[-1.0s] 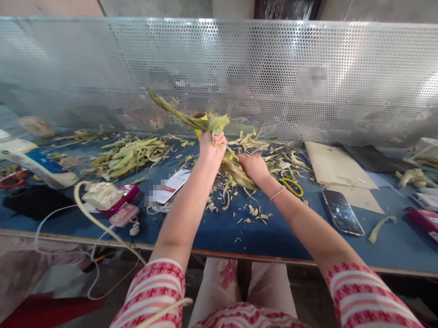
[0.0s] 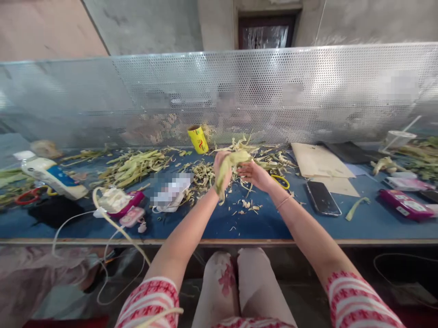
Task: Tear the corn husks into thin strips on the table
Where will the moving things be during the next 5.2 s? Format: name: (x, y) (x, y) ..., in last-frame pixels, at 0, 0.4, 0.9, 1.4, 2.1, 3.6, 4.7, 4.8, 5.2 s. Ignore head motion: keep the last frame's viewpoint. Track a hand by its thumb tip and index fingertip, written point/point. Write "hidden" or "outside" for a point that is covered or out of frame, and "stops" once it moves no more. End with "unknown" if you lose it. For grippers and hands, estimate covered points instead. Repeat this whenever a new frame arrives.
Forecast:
large green corn husk: (229, 166) (240, 175) (244, 171) (244, 166) (243, 163) (232, 159) (234, 169) (234, 171) (232, 175)
scissors with red and yellow handles: (279, 181) (279, 181) (279, 181) (279, 181) (279, 181) (279, 181) (273, 185) (274, 185) (286, 175)
left hand: (235, 162)/(235, 158) (236, 164)/(233, 154) (235, 164)/(235, 166) (240, 168)/(231, 165) (237, 167)/(229, 168) (231, 158)/(232, 154) (225, 168)/(226, 166) (226, 169)/(226, 169) (224, 174)/(227, 172)
right hand: (247, 160)/(240, 168) (247, 166)/(243, 168) (247, 168)/(248, 164) (250, 166)/(253, 167) (250, 162)/(250, 161) (246, 175)/(246, 162) (275, 188)/(277, 185) (277, 188)/(278, 188) (286, 177)/(286, 182)

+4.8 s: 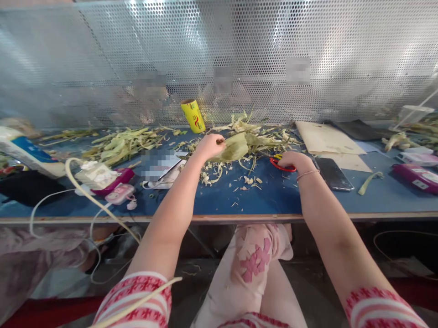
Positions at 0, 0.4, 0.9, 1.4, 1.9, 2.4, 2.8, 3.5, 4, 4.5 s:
large green corn husk: (235, 147) (232, 152) (233, 155) (233, 157) (236, 164) (237, 165) (237, 164) (235, 164) (233, 156) (237, 158)
scissors with red and yellow handles: (279, 162) (293, 151) (288, 143) (274, 156) stops
left hand: (225, 144)/(225, 145) (223, 150)/(227, 149) (231, 149)/(233, 150) (231, 150)/(233, 153) (236, 153)/(237, 157) (238, 153)/(239, 157) (238, 153)/(239, 157) (236, 151)/(237, 155) (230, 144)/(231, 147) (234, 145)/(235, 149)
right hand: (282, 166)/(282, 167) (292, 154)/(291, 159) (279, 150)/(286, 145) (270, 165)/(272, 152) (267, 168)/(269, 156) (267, 168)/(269, 160) (268, 166)/(270, 161) (269, 166)/(277, 165) (268, 164)/(271, 162) (266, 165)/(268, 163)

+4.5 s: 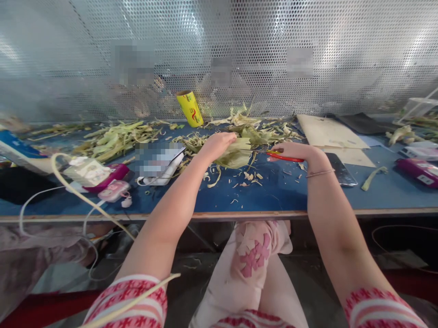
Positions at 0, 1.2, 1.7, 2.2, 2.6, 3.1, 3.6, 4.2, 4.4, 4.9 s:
large green corn husk: (236, 153) (236, 153) (232, 147) (233, 145) (236, 146) (237, 146) (237, 146) (226, 118) (229, 125) (248, 142)
scissors with red and yellow handles: (274, 154) (274, 155) (276, 150) (271, 153) (269, 155) (269, 156) (271, 155) (280, 149) (293, 153) (293, 153)
left hand: (233, 139)/(234, 144) (233, 139)/(235, 142) (226, 133)/(228, 137) (226, 130)/(228, 134) (229, 131)/(231, 134) (231, 131)/(233, 135) (229, 130)/(232, 133) (212, 110)/(214, 107) (219, 116)/(222, 114) (238, 124)/(237, 124)
right hand: (267, 160)/(269, 158) (269, 163)/(274, 161) (270, 157)/(272, 151) (265, 160)/(265, 154) (264, 162)/(262, 157) (264, 164)/(265, 158) (267, 163)/(269, 159) (271, 139)/(277, 134) (260, 126)/(263, 113) (259, 123)/(258, 127)

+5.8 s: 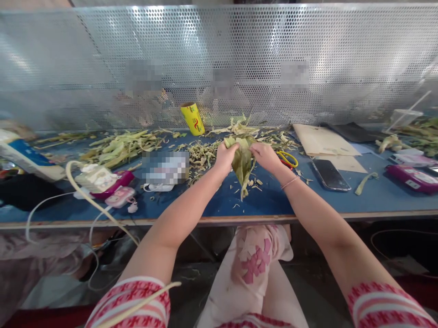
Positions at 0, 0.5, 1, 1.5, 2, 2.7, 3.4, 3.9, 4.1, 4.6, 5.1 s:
large green corn husk: (242, 162) (229, 150) (224, 149) (244, 160) (246, 160) (248, 162) (235, 158) (241, 161) (247, 166) (248, 168) (238, 163)
left hand: (240, 144)/(238, 142) (215, 136)/(213, 136) (212, 131)/(209, 133) (243, 141)/(241, 138) (243, 149)/(238, 142) (243, 143)/(240, 141) (224, 139)/(221, 142) (233, 142)/(232, 144) (244, 145)/(241, 148) (247, 144)/(242, 148) (230, 137)/(226, 141)

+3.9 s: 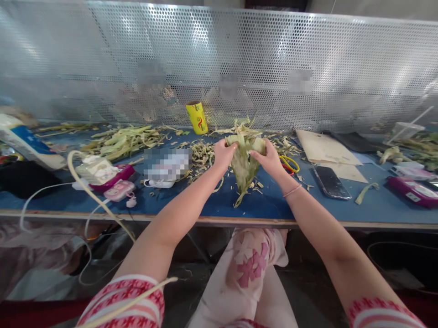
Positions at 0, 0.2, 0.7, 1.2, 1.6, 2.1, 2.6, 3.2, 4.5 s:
large green corn husk: (244, 163) (249, 168) (251, 171) (241, 164) (242, 164) (252, 169) (249, 170) (231, 164) (245, 151)
left hand: (237, 143)/(236, 145) (248, 146)/(245, 150) (251, 146)/(246, 150) (234, 138)/(230, 142) (230, 136)/(227, 140) (253, 150)/(249, 148) (250, 145)/(243, 151) (217, 137)/(217, 141) (245, 146)/(241, 146)
right hand: (249, 151)/(254, 144) (249, 149)/(253, 145) (251, 148)/(251, 151) (251, 161)/(252, 159) (258, 151)/(261, 151) (252, 148)/(255, 148) (250, 152)/(248, 154) (255, 161)/(253, 161) (245, 156)/(248, 151)

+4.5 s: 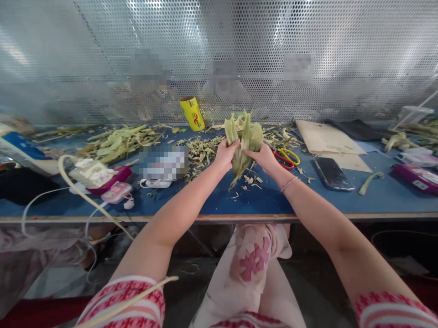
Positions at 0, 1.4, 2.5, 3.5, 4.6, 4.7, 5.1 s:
large green corn husk: (242, 146) (245, 145) (240, 144) (218, 139) (243, 146) (241, 147) (234, 144)
left hand: (241, 140)/(238, 140) (254, 148)/(247, 147) (248, 143)/(245, 142) (222, 132)/(220, 134) (246, 146)/(242, 144) (242, 145)/(238, 143) (235, 141)/(232, 139)
right hand: (242, 151)/(245, 146) (242, 153)/(243, 147) (245, 147)/(254, 149) (284, 132)/(289, 134) (250, 147)/(252, 147) (250, 147)/(251, 147) (251, 144)/(255, 143)

